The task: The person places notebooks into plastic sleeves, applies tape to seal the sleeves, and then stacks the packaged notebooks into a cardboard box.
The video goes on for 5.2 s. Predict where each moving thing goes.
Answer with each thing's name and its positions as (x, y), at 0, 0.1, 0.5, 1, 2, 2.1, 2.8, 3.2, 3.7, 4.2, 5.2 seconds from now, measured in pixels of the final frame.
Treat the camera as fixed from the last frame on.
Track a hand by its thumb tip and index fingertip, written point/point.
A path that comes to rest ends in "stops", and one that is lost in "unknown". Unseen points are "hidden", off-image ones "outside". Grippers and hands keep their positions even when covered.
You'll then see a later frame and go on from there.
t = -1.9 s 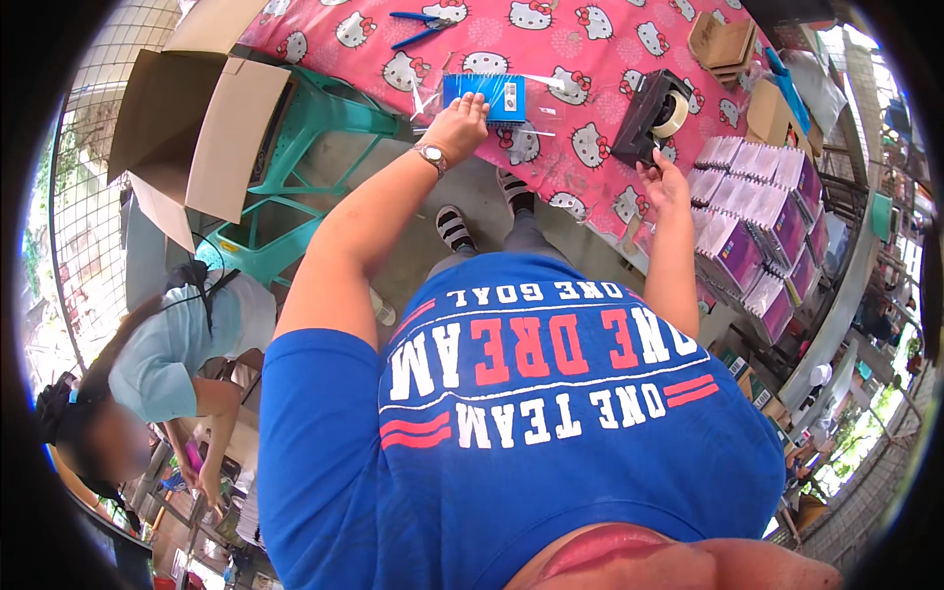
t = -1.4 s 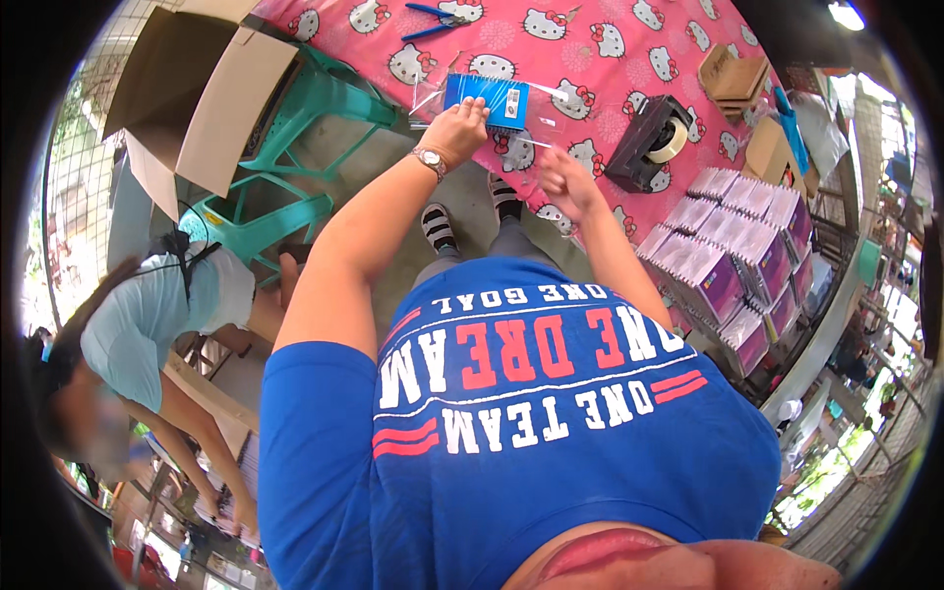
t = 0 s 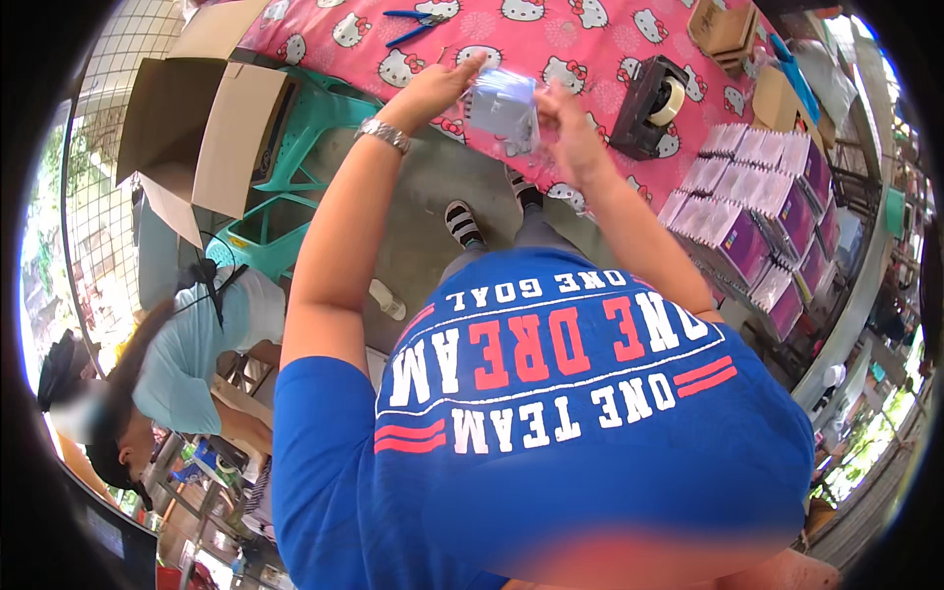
bundle of spiral notebooks in clear plastic: (501, 108) (505, 109) (504, 110) (504, 116) (506, 118) (507, 119) (500, 119) (510, 100) (515, 118) (512, 102) (527, 105)
left hand: (485, 72)/(462, 92) (480, 64)/(467, 97) (440, 92)/(476, 83) (475, 108)/(470, 92) (531, 164)/(532, 119) (536, 167)/(542, 119) (522, 169)/(534, 130) (512, 141)/(510, 135) (512, 130)/(513, 103) (515, 113)/(514, 106) (515, 98)/(519, 85)
right hand: (536, 92)/(516, 106) (572, 72)/(538, 87) (566, 104)/(533, 90) (545, 96)/(552, 60) (650, 141)/(646, 145) (652, 141)/(646, 145) (510, 121)/(533, 112) (518, 85)/(503, 64) (535, 139)/(519, 99) (533, 99)/(532, 69) (629, 163)/(632, 168)

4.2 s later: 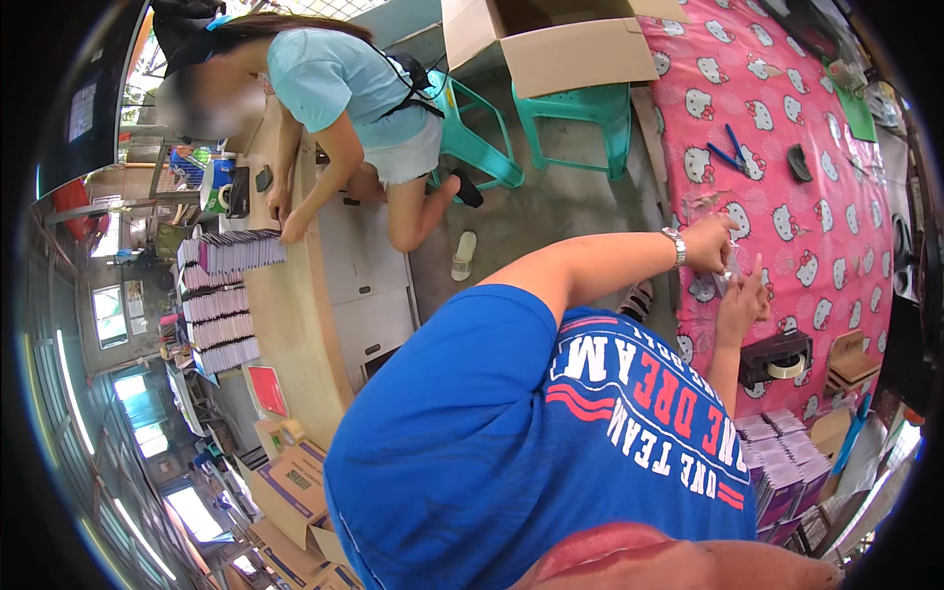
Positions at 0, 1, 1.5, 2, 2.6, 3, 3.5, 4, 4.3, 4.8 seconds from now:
bundle of spiral notebooks in clear plastic: (727, 265) (727, 276) (724, 272) (728, 271) (705, 249) (722, 275) (719, 265) (719, 270) (719, 280) (726, 293)
left hand: (719, 272)/(722, 268) (725, 263)/(734, 259) (720, 261)/(731, 246) (724, 263)/(738, 246) (657, 268)/(655, 267) (708, 273)/(731, 247) (701, 217)/(713, 203) (706, 262)/(722, 245) (710, 263)/(725, 249) (725, 246)/(722, 271)
right hand: (737, 278)/(754, 262) (720, 371)/(718, 375) (729, 268)/(749, 260) (734, 254)/(733, 257) (706, 268)/(729, 232) (705, 295)/(740, 271) (751, 298)/(760, 281) (723, 286)/(732, 261) (763, 306)/(742, 279) (776, 334)/(748, 289)

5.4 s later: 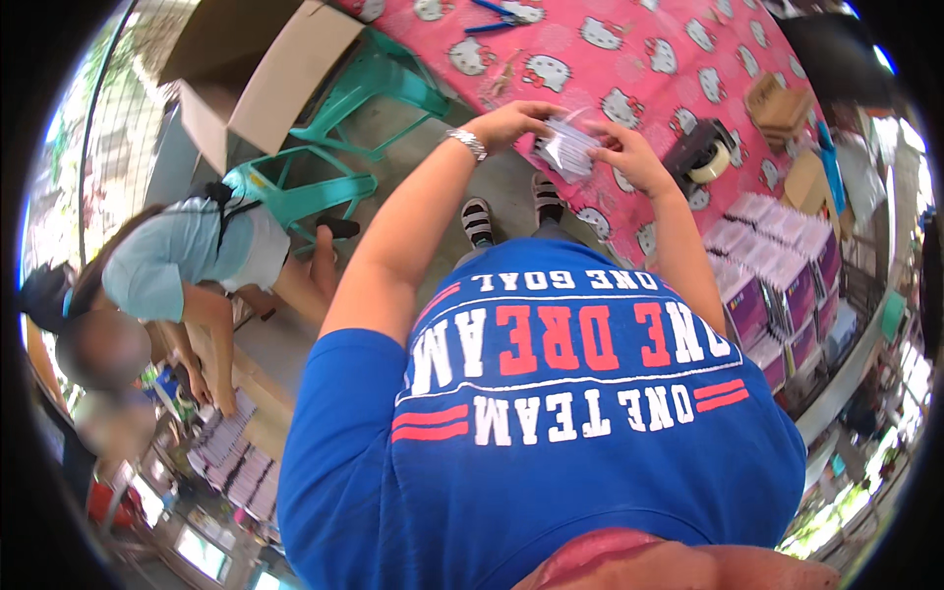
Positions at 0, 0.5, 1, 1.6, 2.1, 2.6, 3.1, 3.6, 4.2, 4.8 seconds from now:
bundle of spiral notebooks in clear plastic: (568, 149) (575, 147) (588, 142) (591, 144) (593, 146) (573, 135) (569, 139) (573, 146) (567, 153) (689, 207)
left hand: (549, 135)/(568, 116) (564, 134)/(578, 119) (581, 129)/(582, 121) (569, 165)/(585, 140) (574, 150)/(575, 146) (580, 142)/(556, 125) (562, 141)/(560, 117) (570, 128)/(575, 123) (567, 136)/(574, 123) (582, 117)/(598, 118)
right hand: (592, 151)/(587, 122) (597, 147)/(590, 127) (598, 134)/(601, 135) (600, 134)/(599, 124) (592, 159)/(590, 146) (580, 135)/(590, 135) (685, 184)/(699, 198) (651, 208)/(647, 210) (572, 143)/(597, 147) (684, 234)/(741, 230)

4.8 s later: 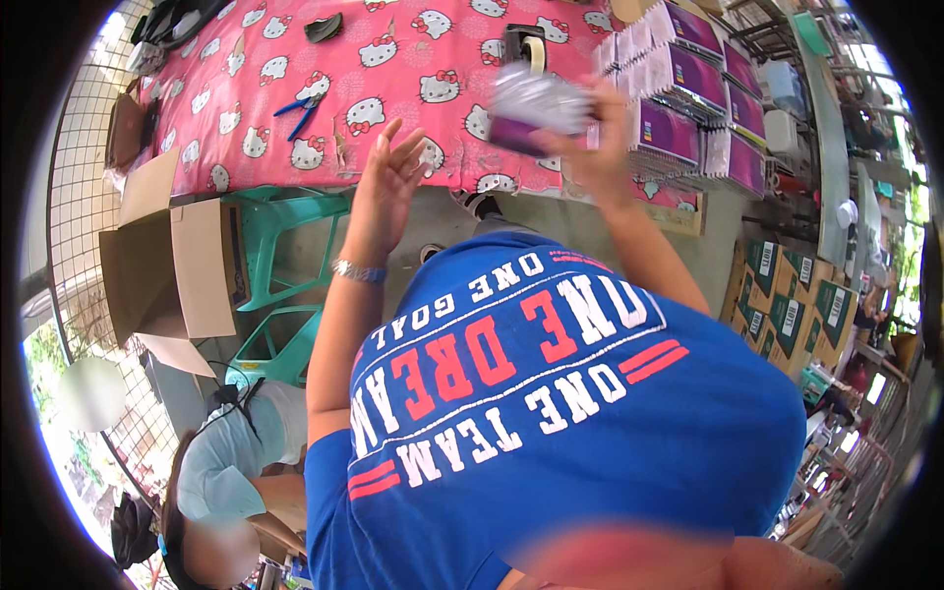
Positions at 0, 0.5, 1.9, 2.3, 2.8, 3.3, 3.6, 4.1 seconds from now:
bundle of spiral notebooks in clear plastic: (540, 111) (630, 116) (630, 116) (630, 116) (630, 116) (630, 116) (630, 116) hidden
black tape dispenser: (524, 49) (524, 49) (510, 65) (552, 84) stops
small dark curved tool: (323, 28) (323, 28) (323, 28) (323, 28) (323, 28) (283, 73) (287, 100) (251, 149)
open cardboard box: (165, 273) (165, 273) (165, 273) (165, 273) (165, 273) (165, 273) (165, 273) (177, 293)
left hand: (378, 138)/(402, 122) (377, 238)/(380, 226) (81, 369)/(62, 318) (170, 289)/(160, 264) (219, 342)/(201, 336) (237, 381)/(222, 376) (215, 336)/(187, 327) (210, 295)/(208, 284)
right hand: (539, 138)/(586, 85) (669, 128)/(689, 122) (524, 73)/(576, 42) (545, 121)/(599, 103) outside (294, 93)/(306, 69) (310, 86)/(315, 66) (490, 219)/(502, 221)

